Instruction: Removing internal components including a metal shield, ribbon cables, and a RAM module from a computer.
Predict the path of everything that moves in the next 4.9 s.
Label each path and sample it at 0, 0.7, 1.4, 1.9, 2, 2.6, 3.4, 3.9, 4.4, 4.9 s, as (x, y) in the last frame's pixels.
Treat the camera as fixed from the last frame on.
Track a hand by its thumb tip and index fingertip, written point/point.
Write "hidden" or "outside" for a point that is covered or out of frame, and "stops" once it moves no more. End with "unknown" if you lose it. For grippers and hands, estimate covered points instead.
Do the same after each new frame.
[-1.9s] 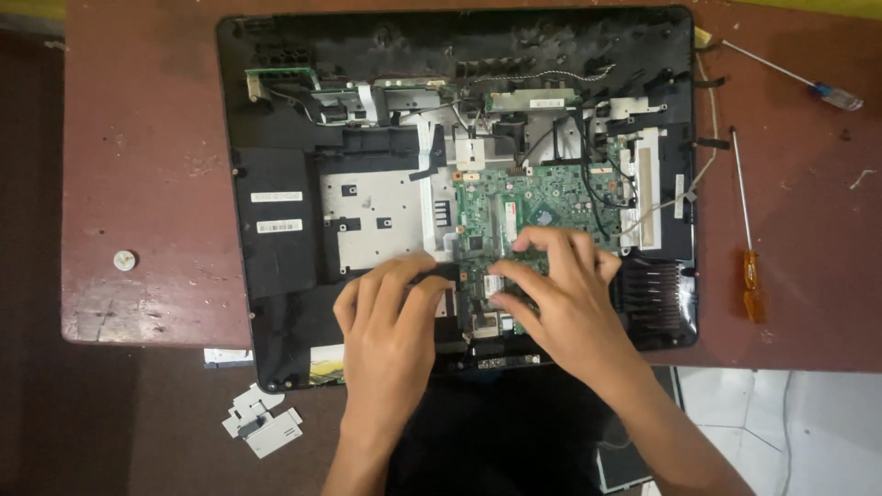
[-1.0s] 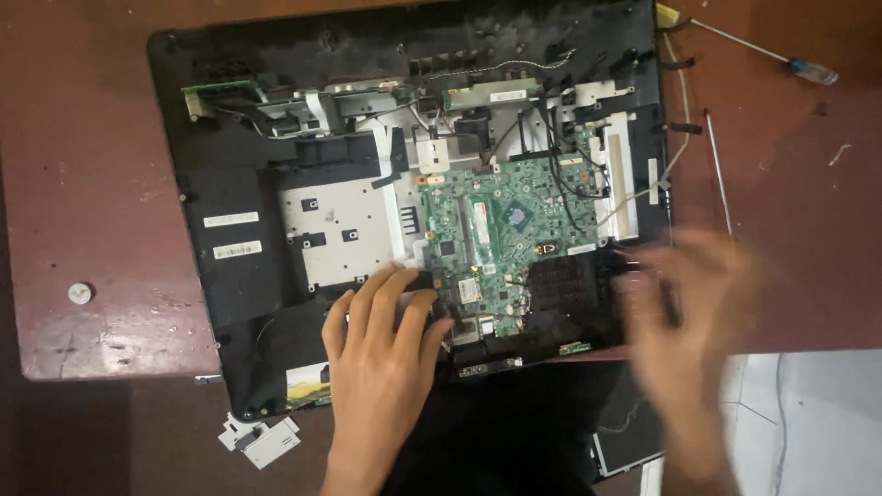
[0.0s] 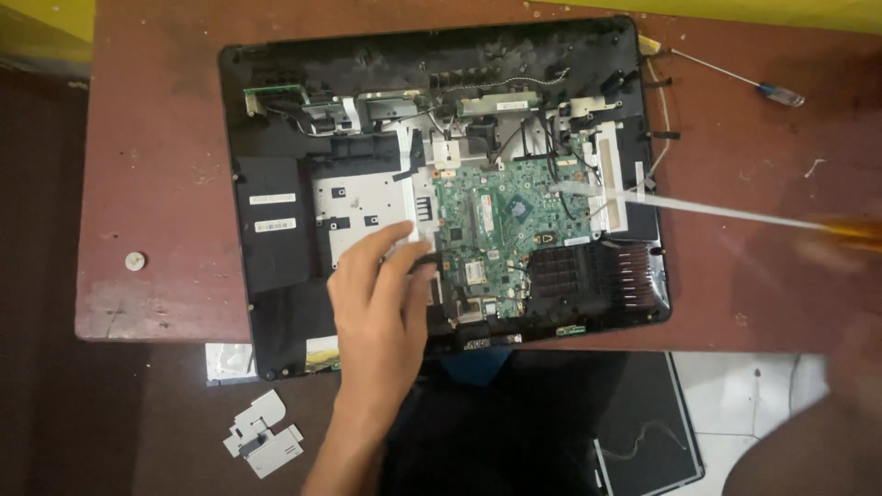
orange-handled screwdriver: (772, 220) (579, 224) (554, 257) hidden hidden hidden hidden hidden hidden (535, 297)
left hand: (429, 265)/(431, 245) (494, 257)/(501, 249) (482, 256)/(485, 233) (565, 293)/(593, 273) (580, 289)/(565, 263) (534, 288)/(597, 261) (550, 279)/(529, 265) (541, 309)/(572, 260) (516, 312)/(569, 249) (570, 321)/(555, 240)
right hand: (864, 258)/(813, 211) (570, 231)/(587, 172) (541, 270)/(520, 215) (538, 281)/(557, 214) (523, 291)/(558, 202) (527, 286)/(578, 228) (508, 289)/(568, 235) (519, 297)/(556, 243) (521, 281)/(577, 233) (515, 297)/(563, 224)

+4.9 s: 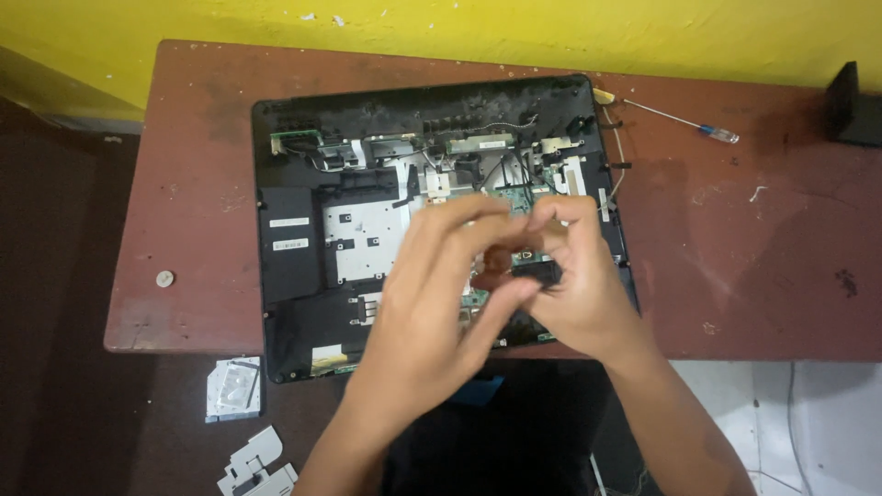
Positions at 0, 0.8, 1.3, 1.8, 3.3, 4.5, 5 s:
left hand: (527, 284)/(512, 223) (509, 289)/(526, 255) (512, 286)/(534, 231) (513, 285)/(540, 227) (506, 282)/(532, 227) (522, 289)/(518, 252) (445, 284)/(450, 277)
right hand: (493, 285)/(529, 225) (499, 297)/(535, 241) (497, 288)/(533, 234) (501, 283)/(541, 230) (496, 289)/(522, 224) (493, 299)/(518, 236) (505, 272)/(500, 243)

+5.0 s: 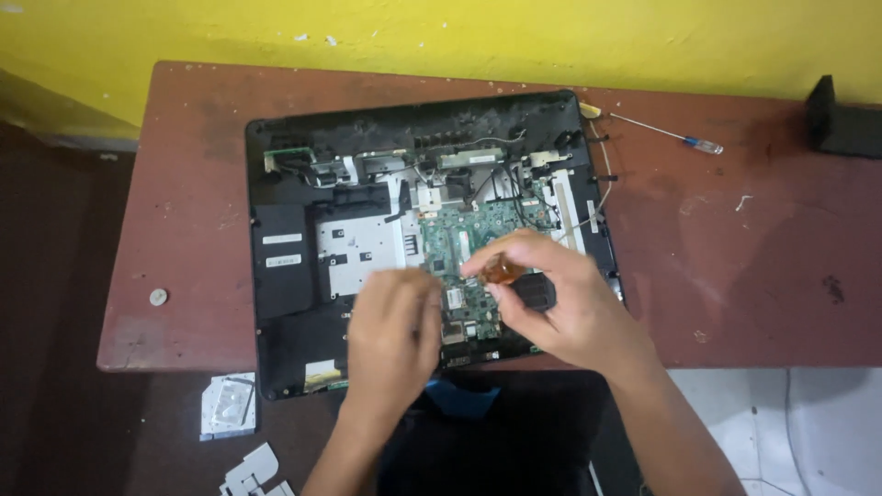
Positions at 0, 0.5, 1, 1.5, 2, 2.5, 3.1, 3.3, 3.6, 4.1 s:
orange-handled screwdriver: (498, 270) (497, 260) (510, 261) (522, 268) (533, 262) (548, 256) (709, 351) (715, 369) (710, 375) (756, 345)
left hand: (436, 296)/(441, 288) (464, 321)/(462, 297) (464, 301)/(456, 315) (463, 290)/(462, 290) (451, 284)/(457, 288) (458, 279)/(458, 288) (491, 260)/(489, 258) (579, 221)/(579, 220) (693, 179)/(698, 183) (719, 168)/(720, 169)
right hand: (493, 284)/(487, 255) (500, 275)/(490, 234) (508, 278)/(507, 222) (517, 285)/(499, 248) (514, 279)/(523, 219) (538, 275)/(543, 221) (755, 367)/(776, 340) (745, 386)/(758, 365) (728, 389)/(731, 368) (730, 374)/(740, 357)

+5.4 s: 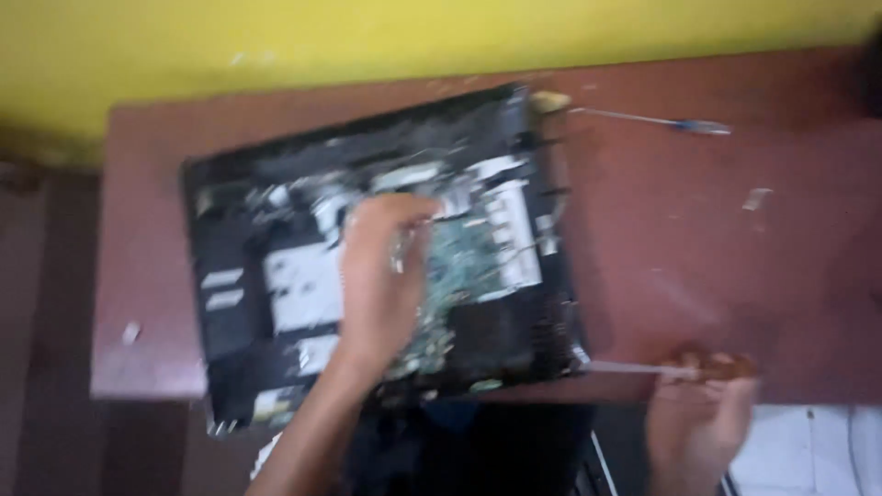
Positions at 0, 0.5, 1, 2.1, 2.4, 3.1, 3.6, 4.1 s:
orange-handled screwdriver: (675, 369) (709, 310) (646, 294) stops
small wireless card with white label: hidden (390, 336) (390, 336) (401, 330) (395, 331) (157, 389) (131, 318) (103, 320)
left hand: (424, 234)/(445, 222) (388, 382)/(363, 360) (384, 394)/(355, 356) (367, 379)/(345, 352) (361, 387)/(342, 357) (158, 397)/(129, 385) (130, 323)/(119, 315) (94, 333)/(81, 318)
right hand: (743, 386)/(746, 363) (713, 361)/(743, 371) (624, 348)/(639, 345) (394, 329)/(399, 323) (388, 329)/(392, 324) (217, 413)/(216, 383) (197, 441)/(194, 422) (198, 469)/(188, 464)

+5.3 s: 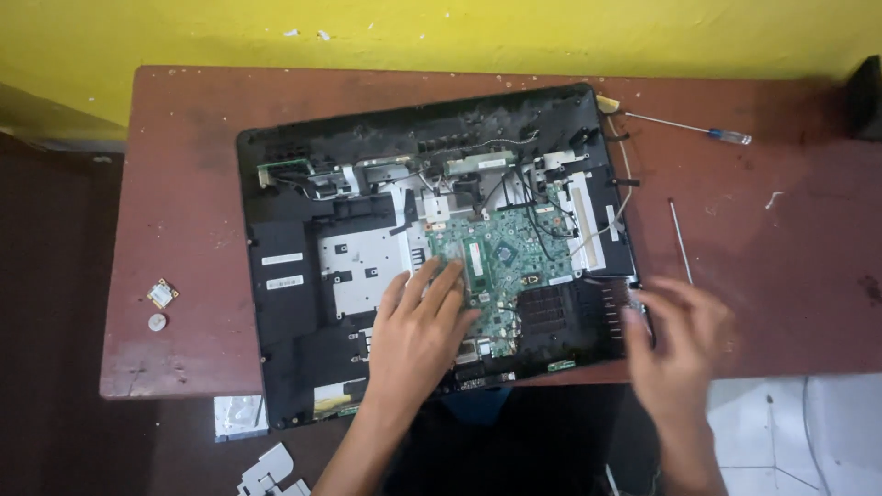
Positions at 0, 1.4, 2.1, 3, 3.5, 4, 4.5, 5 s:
left hand: (477, 309)/(458, 291) (465, 293)/(449, 282) (466, 298)/(453, 280) (469, 295)/(451, 290) (466, 300)/(450, 286) (424, 288)/(468, 250) (444, 290)/(452, 278) (456, 289)/(450, 270)
right hand: (627, 309)/(629, 295) (500, 297)/(477, 234) (488, 286)/(477, 261) (489, 296)/(479, 239) (489, 296)/(480, 242) (490, 298)/(480, 248) (488, 292)/(492, 242) (587, 271)/(595, 245)

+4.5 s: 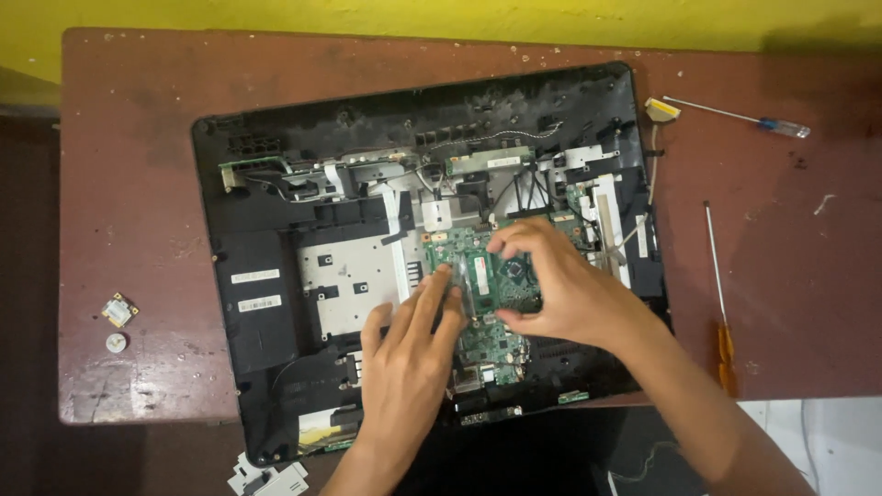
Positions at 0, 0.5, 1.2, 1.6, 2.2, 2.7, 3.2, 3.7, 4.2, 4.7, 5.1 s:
left hand: (446, 316)/(456, 305) (460, 315)/(454, 296) (467, 331)/(464, 306) (469, 348)/(456, 312) (460, 321)/(458, 287) (475, 324)/(482, 311) (484, 334)/(481, 319) (437, 355)/(484, 321) (459, 339)/(482, 323) (475, 318)/(463, 283) (477, 319)/(464, 287)
right hand: (496, 315)/(504, 261) (613, 300)/(625, 270) (484, 305)/(496, 293) (493, 301)/(501, 300) (499, 316)/(485, 272) (498, 317)/(488, 273) (500, 311)/(489, 266) (496, 318)/(483, 258) (497, 315)/(487, 257) (499, 307)/(484, 262) (505, 295)/(481, 257)

